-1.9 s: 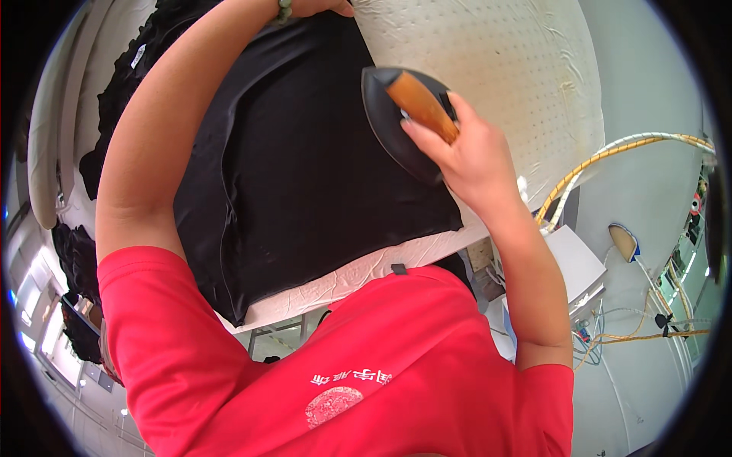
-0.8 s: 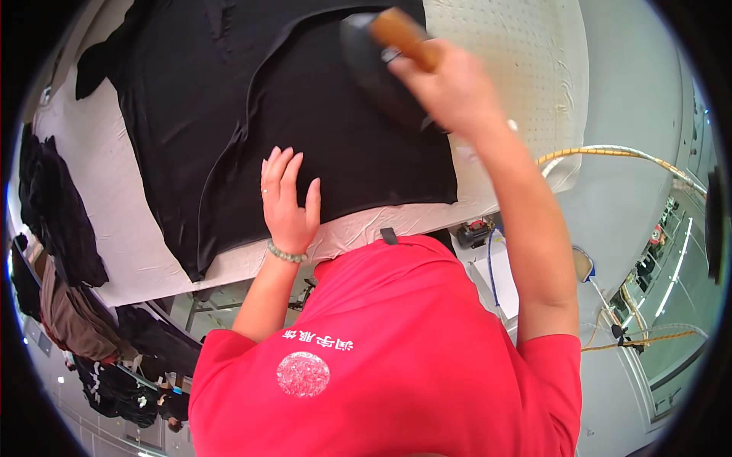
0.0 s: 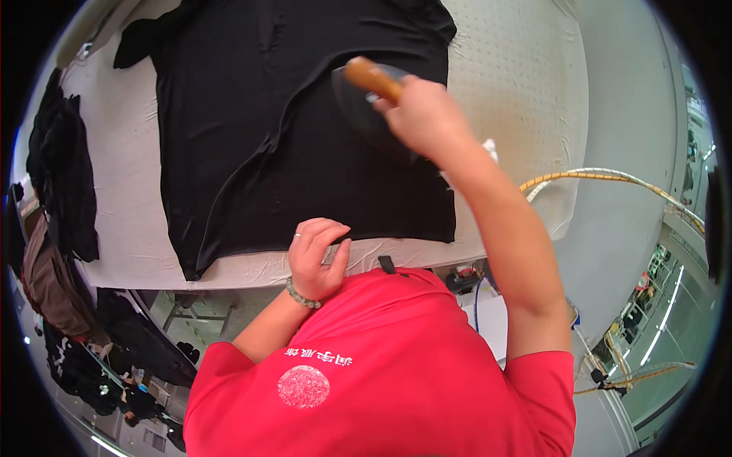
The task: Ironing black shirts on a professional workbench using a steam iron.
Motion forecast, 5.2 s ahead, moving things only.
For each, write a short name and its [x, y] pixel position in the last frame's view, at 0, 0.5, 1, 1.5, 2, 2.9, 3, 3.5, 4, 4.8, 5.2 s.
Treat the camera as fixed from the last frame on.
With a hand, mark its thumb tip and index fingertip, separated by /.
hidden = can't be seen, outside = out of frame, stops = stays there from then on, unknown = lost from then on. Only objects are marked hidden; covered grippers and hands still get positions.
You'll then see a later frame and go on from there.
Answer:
steam iron with wooden handle: [373, 103] [510, 174] [502, 169] [493, 166] [376, 135] [492, 133] stops
black shirt: [300, 131] [300, 131] [299, 127] [274, 134] [276, 155] [288, 140] [287, 138] [289, 132] [292, 121] [288, 135] [291, 117]
left hand: [343, 241]/[344, 230] [439, 240]/[443, 227] [448, 226]/[445, 219] [345, 219]/[329, 214] [328, 219]/[322, 223] [322, 218]/[318, 225] [324, 218]/[320, 226] [324, 221]/[321, 227] [191, 253]/[174, 255] [249, 280]/[247, 269] [183, 126]/[196, 122]
right hand: [382, 103]/[404, 100] [518, 172]/[527, 174] [515, 167]/[522, 162] [503, 168]/[509, 156] [390, 138]/[398, 115] [388, 193]/[389, 175] [369, 192]/[366, 159] [364, 219]/[361, 167] [445, 203]/[451, 182] [255, 288]/[248, 286] [271, 289]/[261, 282]

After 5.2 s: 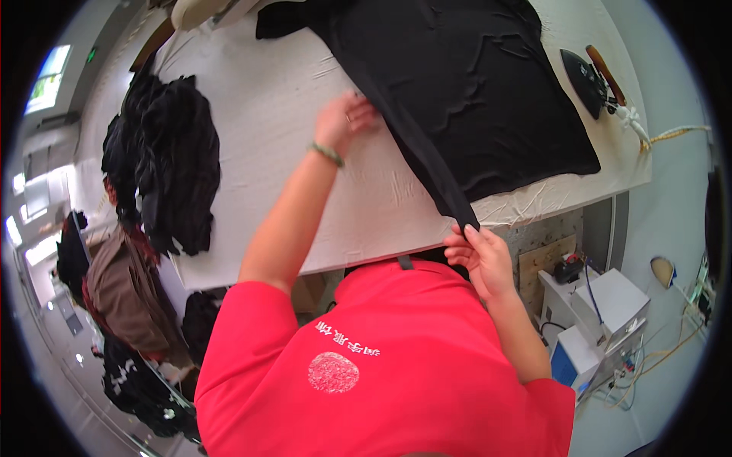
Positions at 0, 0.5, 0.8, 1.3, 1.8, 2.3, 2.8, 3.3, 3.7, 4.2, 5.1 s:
black shirt: [457, 86] [443, 93] [427, 113] [430, 116] [426, 113] [567, 142] [449, 113] [452, 116] [474, 108] stops
left hand: [353, 92]/[362, 92] [329, 34]/[328, 39] [325, 73]/[328, 72] [315, 87]/[322, 83] [313, 83]/[316, 78] outside [348, 65]/[337, 58] [349, 68]/[337, 65] [441, 173]/[438, 135] [448, 214]/[429, 159] [440, 215]/[421, 164]
right hand: [469, 227]/[453, 227] [472, 219]/[463, 226] [461, 224]/[457, 228] [452, 231]/[460, 227] [448, 227]/[452, 223] [570, 194]/[561, 196] [464, 213]/[465, 221] [454, 218]/[455, 230] [455, 227]/[466, 230] [493, 163]/[492, 142] [594, 75]/[600, 55]

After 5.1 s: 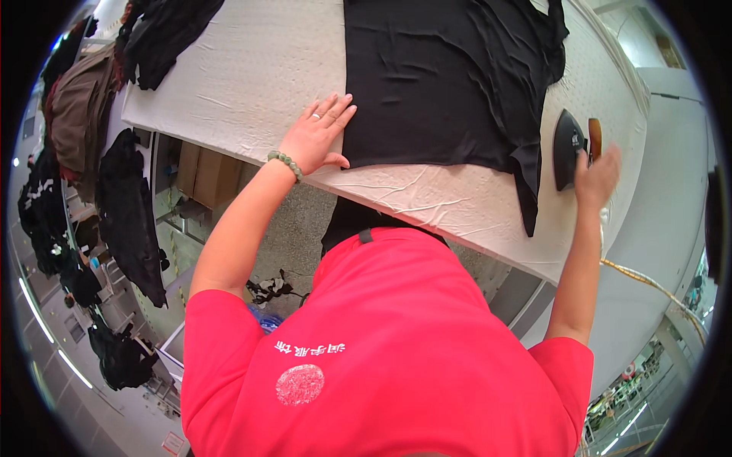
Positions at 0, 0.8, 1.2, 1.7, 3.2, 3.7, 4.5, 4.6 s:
steam iron with wooden handle: [573, 151] [457, 122] [345, 63] [338, 39] [429, 209] [399, 180] [389, 150] [428, 104]
black shirt: [446, 78] [435, 70] [447, 64] [457, 65] [428, 115] [428, 115] [444, 88] [419, 95]
left hand: [344, 164]/[353, 107] [343, 7]/[336, 3] [356, 5]/[347, 5] [353, 4]/[349, 4] [326, 132]/[320, 132] [345, 168]/[332, 160] [346, 165]/[335, 176] [344, 161]/[332, 171]
right hand: [587, 150]/[606, 137] [468, 129]/[480, 130] [336, 55]/[364, 59] [334, 18]/[356, 36] [420, 229]/[465, 211] [402, 202]/[420, 173] [401, 168]/[417, 143] [435, 125]/[456, 107]

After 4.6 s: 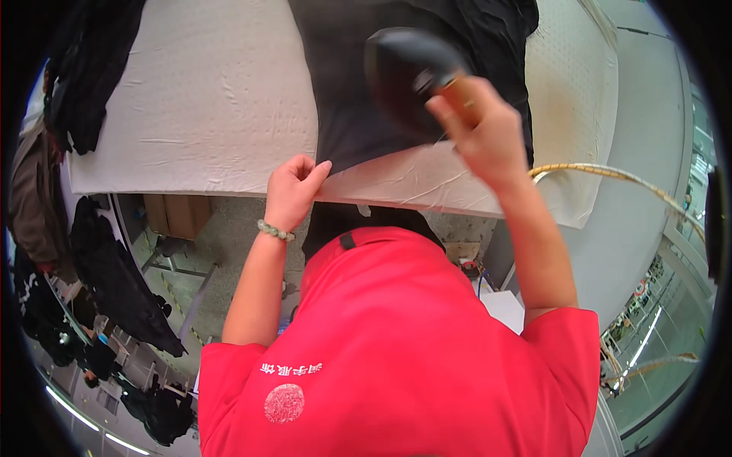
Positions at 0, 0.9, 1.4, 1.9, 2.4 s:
steam iron with wooden handle: [421, 85] [439, 172] [540, 164] [579, 141] [579, 141]
black shirt: [395, 69] [411, 90] [412, 60] [415, 29] [436, 79]
left hand: [329, 162]/[318, 176] [329, 166]/[316, 152] [320, 127]/[307, 121] [293, 98]/[296, 108] [210, 172]/[218, 175]
right hand: [434, 108]/[452, 82] [445, 197]/[457, 165] [554, 158]/[561, 162] [522, 125]/[535, 121] [566, 175]/[556, 177]

